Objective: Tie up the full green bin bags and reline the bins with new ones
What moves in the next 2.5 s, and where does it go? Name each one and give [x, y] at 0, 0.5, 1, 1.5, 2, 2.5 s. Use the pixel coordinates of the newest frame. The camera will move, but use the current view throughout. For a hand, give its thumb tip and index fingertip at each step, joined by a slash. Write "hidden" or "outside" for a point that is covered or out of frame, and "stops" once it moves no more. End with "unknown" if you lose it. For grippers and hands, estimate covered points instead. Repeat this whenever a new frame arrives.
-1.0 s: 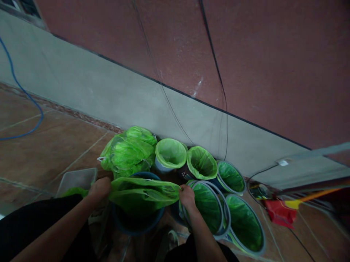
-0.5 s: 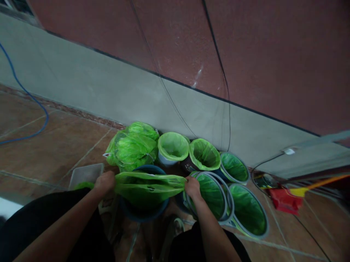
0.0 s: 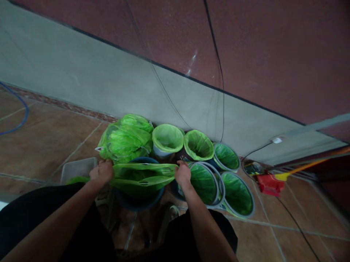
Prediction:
right hand: [177, 168]/[176, 164] [149, 188]/[147, 182] [149, 179]/[147, 181] [153, 172]/[149, 172] [153, 171]/[150, 171] [153, 174]/[147, 175]

